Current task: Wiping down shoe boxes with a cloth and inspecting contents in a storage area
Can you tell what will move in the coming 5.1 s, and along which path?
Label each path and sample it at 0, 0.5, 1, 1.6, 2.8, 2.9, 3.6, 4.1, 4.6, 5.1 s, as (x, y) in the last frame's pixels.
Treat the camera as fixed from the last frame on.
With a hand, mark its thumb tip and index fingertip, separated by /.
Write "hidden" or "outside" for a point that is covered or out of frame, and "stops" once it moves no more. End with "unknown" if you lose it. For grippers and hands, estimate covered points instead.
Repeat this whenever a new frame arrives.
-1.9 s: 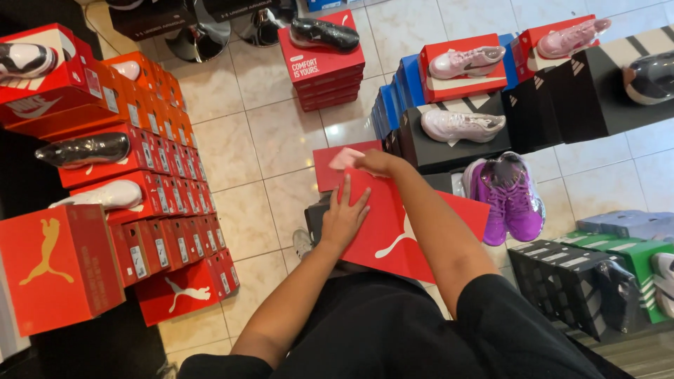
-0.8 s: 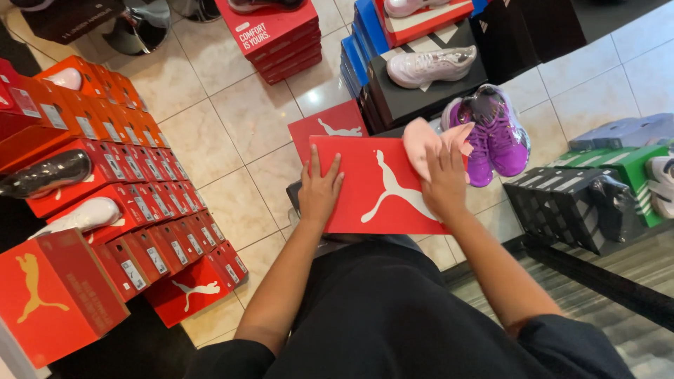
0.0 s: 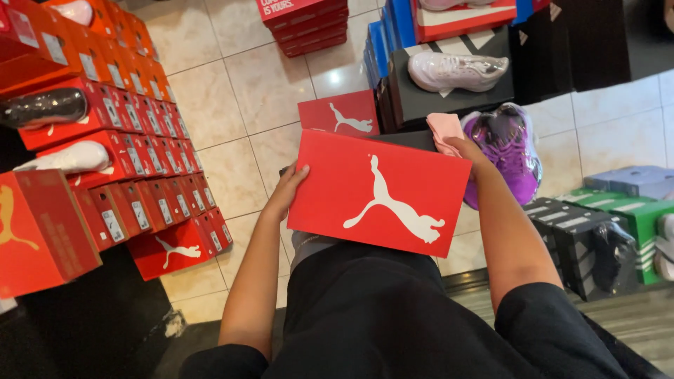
red Puma shoe box: (379, 193) (365, 199) (364, 203) (356, 207) (348, 198) (353, 197) (381, 204) (380, 204) (378, 197) (372, 205)
pink cloth: (444, 132) (426, 138) (444, 149) (300, 230) (429, 264) (420, 271) (357, 257) (319, 250) (384, 291) (459, 197)
left hand: (312, 163)/(302, 157) (284, 154)/(296, 153) (274, 168)/(288, 163) (289, 186)/(285, 165) (289, 172)/(280, 147) (291, 182)/(267, 143) (362, 185)/(364, 153) (361, 183)/(363, 149) (366, 179)/(368, 145) (358, 187)/(362, 151)
right hand: (445, 141)/(449, 137) (424, 145)/(426, 147) (444, 156)/(449, 151) (312, 253)/(293, 228) (430, 261)/(437, 265) (424, 265)/(430, 270) (370, 254)/(370, 251) (335, 251)/(329, 236) (390, 290)/(393, 291) (463, 191)/(459, 197)

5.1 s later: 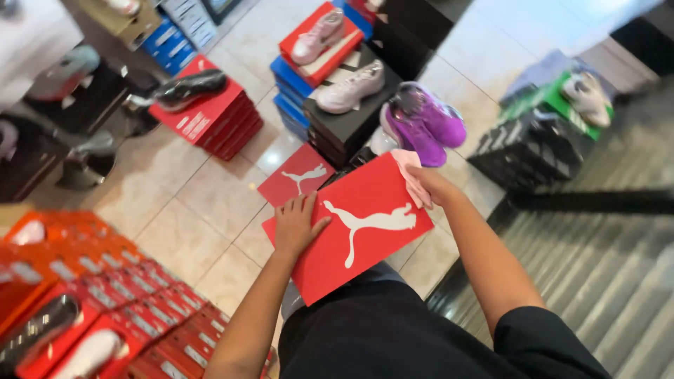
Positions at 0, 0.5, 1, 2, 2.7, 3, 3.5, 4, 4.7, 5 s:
red Puma shoe box: (350, 224) (371, 225) (374, 226) (378, 278) (376, 277) (378, 275) (377, 272) (376, 271) (380, 266) (367, 261)
pink cloth: (412, 175) (341, 172) (370, 162) (422, 279) (388, 269) (372, 332) (364, 336) (345, 315) (345, 330) (561, 328)
left hand: (330, 219)/(316, 192) (320, 227)/(280, 224) (321, 229)/(283, 225) (294, 337)/(303, 309) (332, 337)/(318, 317) (329, 336)/(317, 315) (327, 332)/(316, 313) (327, 331)/(315, 312) (324, 325)/(316, 307) (307, 321)/(326, 312)
right hand: (409, 169)/(413, 175) (352, 177)/(358, 172) (378, 169)/(388, 159) (441, 301)/(440, 281) (396, 288)/(391, 263) (384, 354)/(366, 337) (379, 359)/(360, 343) (356, 337)/(336, 316) (357, 341)/(350, 321) (583, 324)/(554, 259)

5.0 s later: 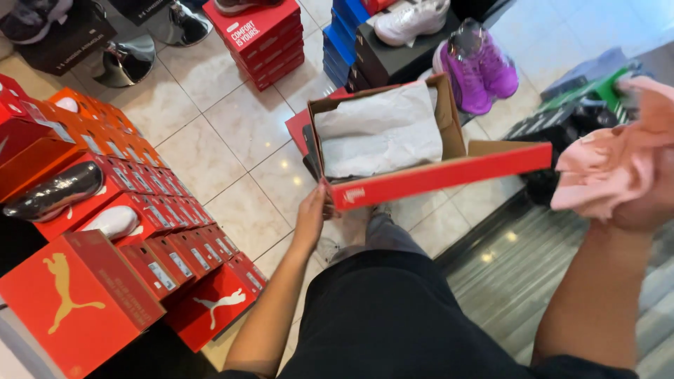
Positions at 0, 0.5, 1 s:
pink cloth: (611, 163) (481, 139) (468, 150)
left hand: (319, 188)/(337, 191) (335, 153)/(328, 162) (332, 160)/(322, 162)
right hand: (641, 149)/(629, 84) (470, 131)/(474, 127) (453, 146)/(451, 142)

